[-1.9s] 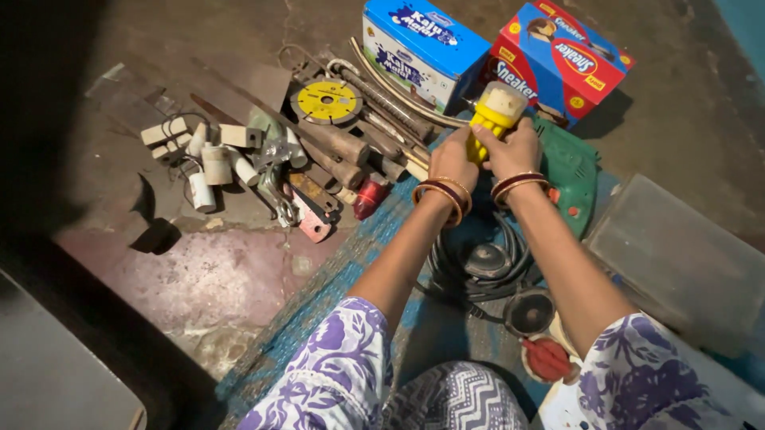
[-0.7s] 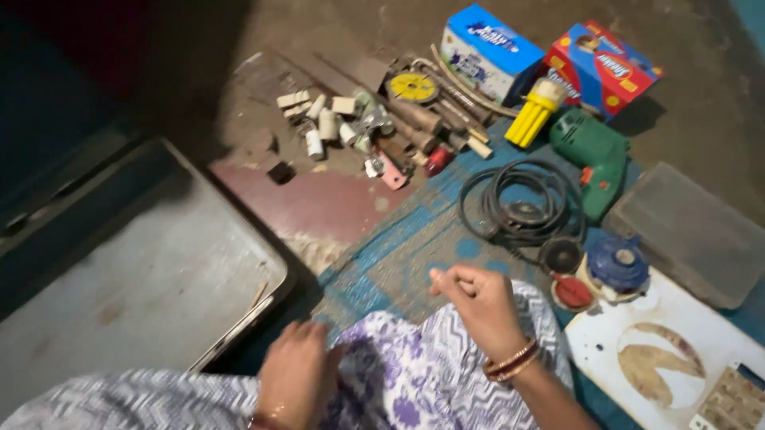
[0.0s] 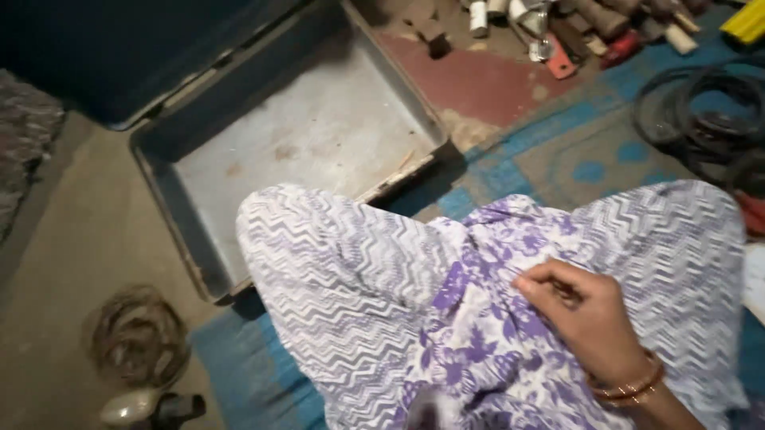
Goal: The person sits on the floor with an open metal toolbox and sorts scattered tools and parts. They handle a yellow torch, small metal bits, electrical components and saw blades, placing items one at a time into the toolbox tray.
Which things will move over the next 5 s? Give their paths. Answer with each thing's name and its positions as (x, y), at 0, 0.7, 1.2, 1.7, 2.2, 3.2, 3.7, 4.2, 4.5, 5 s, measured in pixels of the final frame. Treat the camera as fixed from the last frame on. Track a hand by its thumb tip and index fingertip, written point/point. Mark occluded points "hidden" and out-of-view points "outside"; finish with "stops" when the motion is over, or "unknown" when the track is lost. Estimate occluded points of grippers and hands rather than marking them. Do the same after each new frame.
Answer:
left hand: (314, 381)/(307, 368) (356, 323)/(336, 300) (510, 268)/(497, 237) (507, 253)/(508, 232) (452, 183)/(453, 165) (384, 143)/(386, 125) (404, 145)/(410, 129) (429, 113)/(436, 99) (435, 83)/(442, 71) (443, 41)/(449, 30)
right hand: (526, 292)/(520, 290) (556, 303)/(548, 304) (584, 287)/(568, 288) (574, 245)/(546, 247) (519, 172)/(498, 177) (421, 127)/(406, 119) (445, 131)/(433, 125) (471, 100)/(459, 95) (475, 73)/(466, 68) (478, 31)/(471, 27)

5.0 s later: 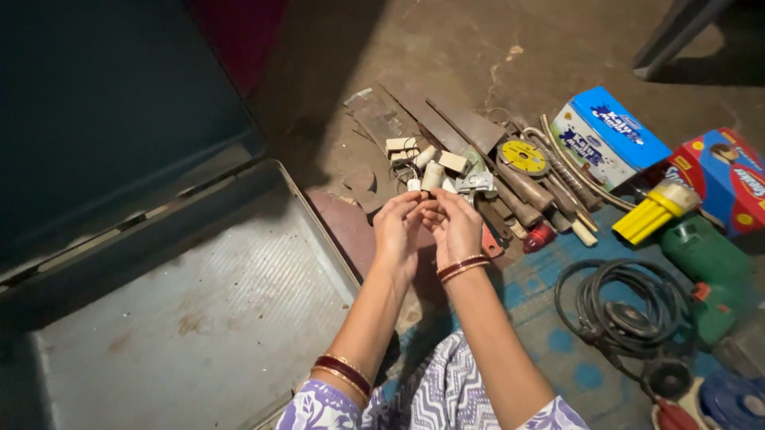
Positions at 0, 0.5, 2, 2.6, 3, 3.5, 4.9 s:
cream rectangular switch blocks: (403, 149) (403, 149) (380, 143) (350, 228) (322, 255) (291, 274) (279, 254)
left hand: (410, 204)/(416, 193) (383, 173)/(387, 164) (370, 161)/(360, 125) (343, 248)/(333, 217) (312, 280)/(300, 252) (274, 300)/(266, 271) (276, 275)/(266, 256)
right hand: (444, 198)/(436, 192) (417, 159)/(411, 153) (382, 161)/(381, 125) (354, 244)/(351, 202) (366, 277)/(356, 240) (310, 301)/(306, 259) (291, 257)/(283, 238)

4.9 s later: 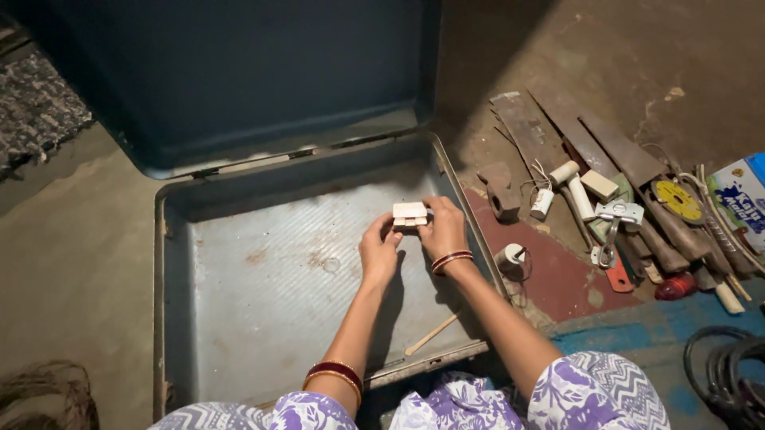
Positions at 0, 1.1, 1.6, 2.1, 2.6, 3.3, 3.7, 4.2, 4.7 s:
open blue-grey toolbox: (317, 260) (317, 260) (338, 256) (336, 272) (340, 271) (318, 264) stops
cream rectangular switch blocks: (410, 215) (420, 179) stops
white capacitor with wires: (541, 203) (541, 203) (541, 203) (541, 203) (541, 203) (541, 203) (541, 203) (549, 185) (559, 187)
left hand: (397, 235)/(392, 214) (402, 218)/(399, 202) (379, 337)/(359, 337) (365, 388)/(353, 369) (387, 386)/(366, 369) (532, 255)/(538, 244) (539, 201)/(543, 190) (549, 193)/(541, 177) (555, 188)/(550, 175)
right hand: (426, 221)/(425, 200) (414, 232)/(421, 200) (388, 372)/(385, 347) (398, 402)/(379, 388) (397, 408)/(390, 385) (576, 242)/(570, 231) (586, 198)/(586, 192) (559, 196)/(563, 188) (568, 192)/(564, 187)

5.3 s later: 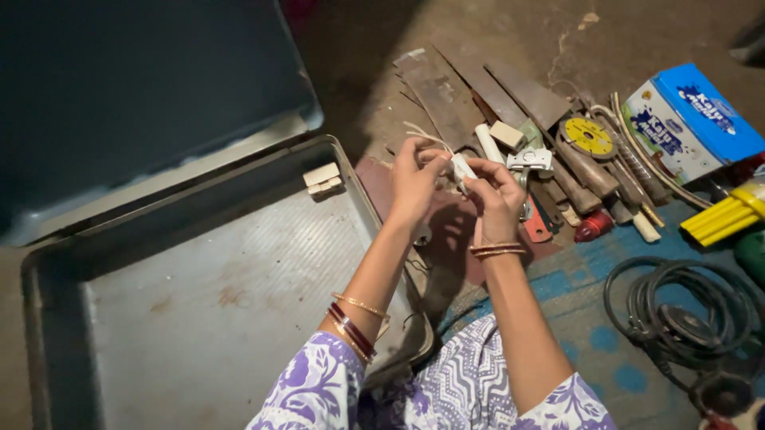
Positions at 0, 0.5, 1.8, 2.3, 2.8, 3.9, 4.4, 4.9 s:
white capacitor with wires: (463, 171) (388, 220) (333, 213) (345, 202) (346, 199) (343, 193) stops
slim beige capacitor with wires: (469, 135) (469, 135) (469, 135) (469, 135) (469, 135) (469, 135) (469, 135) (461, 188)
left hand: (445, 155)/(437, 142) (323, 206)/(338, 215) (331, 252)/(329, 239) (351, 238)/(348, 221) (353, 244)/(355, 215) (377, 216)/(378, 184) (446, 198)/(443, 176) (451, 201)/(453, 194)
right hand: (470, 178)/(471, 162) (390, 242)/(393, 216) (338, 233)/(353, 215) (349, 234)/(344, 214) (345, 253)/(343, 235) (419, 199)/(422, 175) (471, 199)/(477, 189) (463, 207)/(460, 199)

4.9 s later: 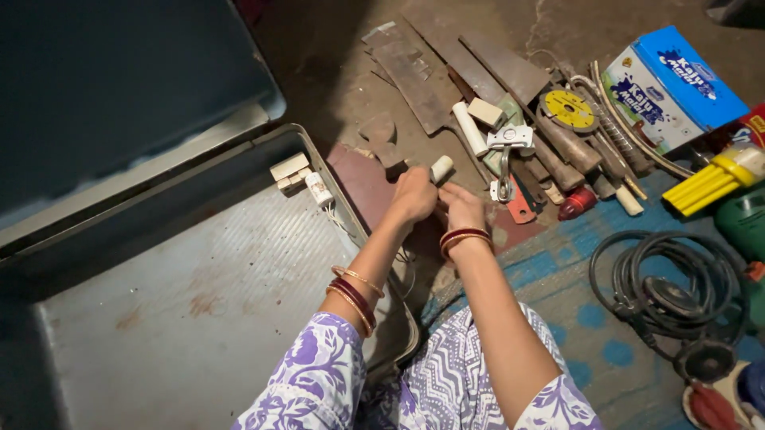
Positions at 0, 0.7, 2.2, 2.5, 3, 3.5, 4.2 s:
slim beige capacitor with wires: (440, 170) (446, 134) (300, 196) stops
left hand: (429, 185)/(431, 178) (427, 174)/(433, 140) (300, 234)/(293, 208) (300, 232)/(292, 201) (298, 231)/(291, 202) (315, 233)/(306, 198) (374, 222)/(374, 198)
right hand: (442, 190)/(439, 182) (440, 176)/(455, 149) (295, 228)/(299, 213) (293, 229)/(297, 206) (293, 231)/(299, 206) (355, 201)/(348, 183) (431, 205)/(423, 200)

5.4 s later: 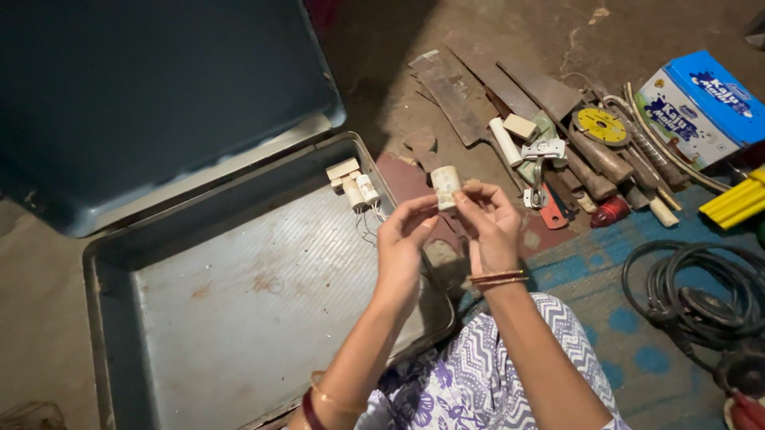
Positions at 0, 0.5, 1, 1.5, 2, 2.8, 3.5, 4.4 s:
thick beige capacitor with dark wires: (446, 188) (359, 219) (336, 221) (328, 209) (329, 204) (335, 203) (335, 203) (329, 195)
left hand: (436, 217)/(438, 197) (353, 239)/(347, 231) (334, 246)/(333, 233) (334, 231)/(335, 214) (336, 226)/(337, 212) (341, 228)/(340, 210) (338, 226)/(338, 210) (354, 203)/(352, 185)
right hand: (461, 200)/(469, 188) (366, 237)/(372, 219) (331, 238)/(343, 224) (337, 230)/(331, 210) (338, 235)/(328, 207) (361, 226)/(359, 208) (363, 226)/(361, 211) (382, 211)/(380, 198)

